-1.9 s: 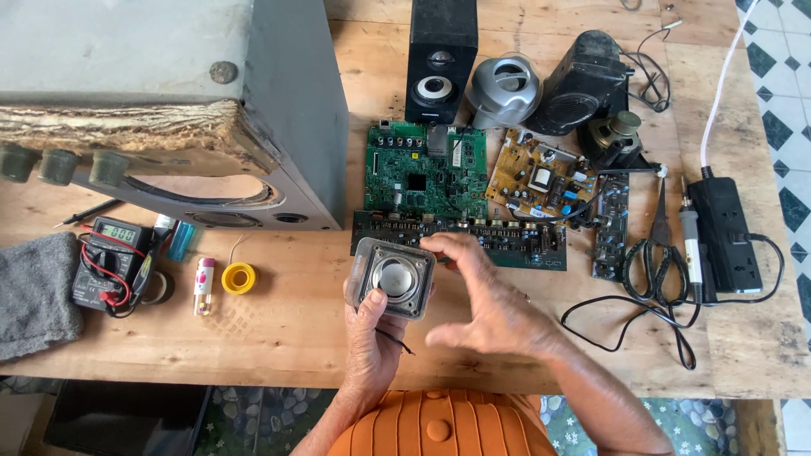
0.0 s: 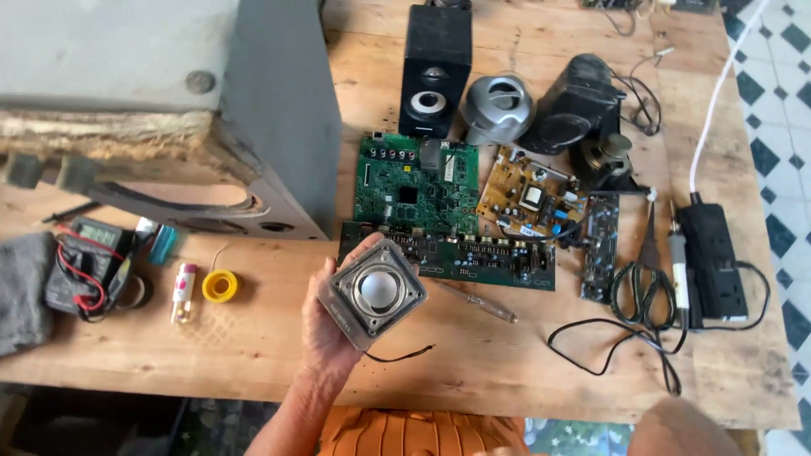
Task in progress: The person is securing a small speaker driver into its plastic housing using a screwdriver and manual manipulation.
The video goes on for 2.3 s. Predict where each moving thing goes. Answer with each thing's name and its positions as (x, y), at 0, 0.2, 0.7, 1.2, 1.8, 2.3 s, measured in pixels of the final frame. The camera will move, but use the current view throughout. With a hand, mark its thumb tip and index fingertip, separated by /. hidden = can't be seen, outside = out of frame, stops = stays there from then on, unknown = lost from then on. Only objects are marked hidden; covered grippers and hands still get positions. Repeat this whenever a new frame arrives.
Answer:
small speaker in grey plastic housing: (374, 293) (380, 271) (405, 261) (402, 255) (414, 256) (410, 263)
clear-handled screwdriver: (479, 301) (479, 301) (479, 301) (529, 283) (511, 231) (484, 262)
left hand: (329, 260)/(381, 238) (334, 240)/(378, 237) (373, 213)/(417, 216) (377, 204)/(408, 217) (386, 211)/(435, 220) (384, 218)/(424, 227)

